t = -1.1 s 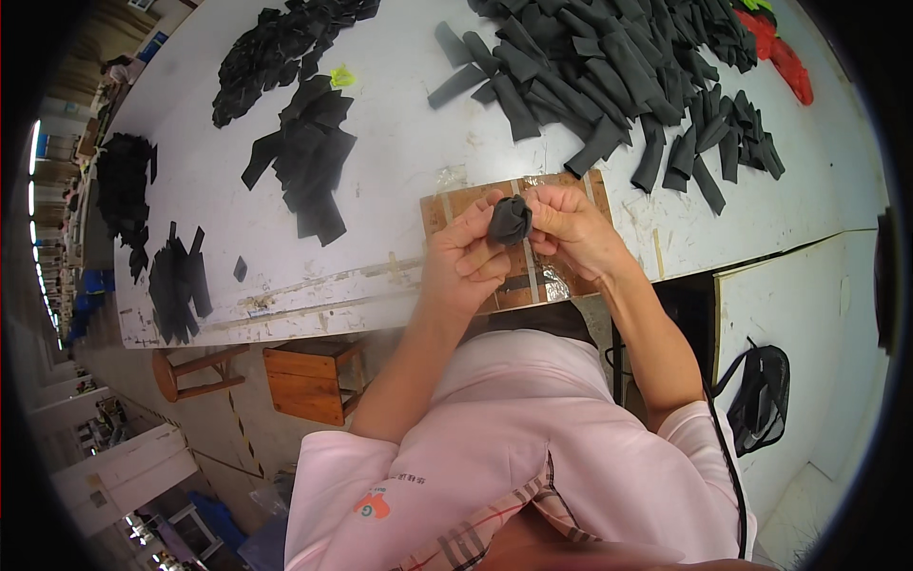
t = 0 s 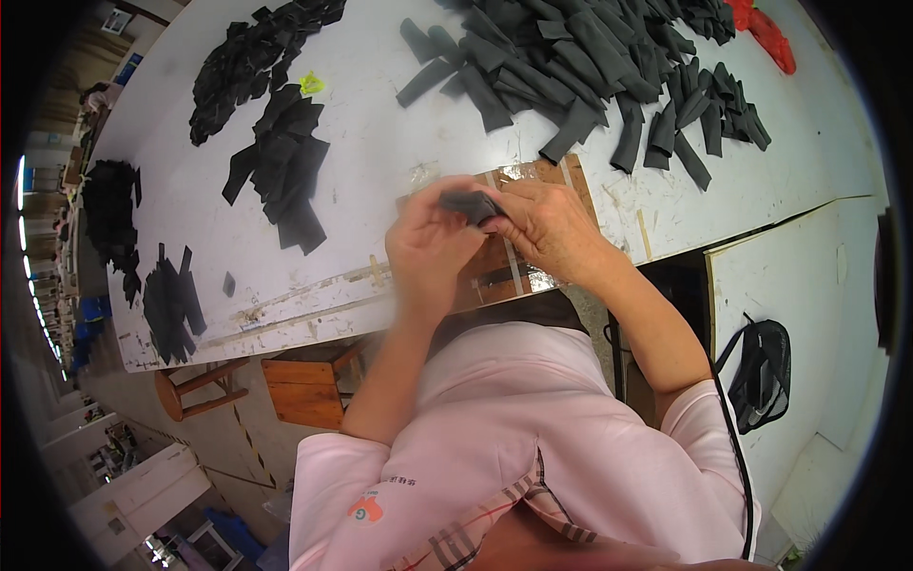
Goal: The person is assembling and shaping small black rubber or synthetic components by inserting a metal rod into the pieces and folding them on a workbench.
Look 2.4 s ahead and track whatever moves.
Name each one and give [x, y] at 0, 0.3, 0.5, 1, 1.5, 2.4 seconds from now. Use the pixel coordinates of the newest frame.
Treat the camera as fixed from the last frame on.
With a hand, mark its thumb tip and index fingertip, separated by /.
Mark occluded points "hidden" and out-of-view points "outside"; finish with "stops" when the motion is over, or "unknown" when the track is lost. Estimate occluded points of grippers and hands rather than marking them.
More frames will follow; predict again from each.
black fabric sleeve: [469, 206] [496, 196] [504, 204] [492, 212] [456, 211] hidden
left hand: [468, 206]/[470, 187] [515, 213]/[513, 202] [515, 219]/[514, 206] [496, 216]/[498, 196] [402, 202]/[418, 191] [313, 217]/[291, 223]
right hand: [493, 228]/[501, 215] [497, 228]/[500, 219] [497, 226]/[498, 217] [506, 228]/[499, 211] [494, 230]/[504, 216] [578, 62]/[557, 85]

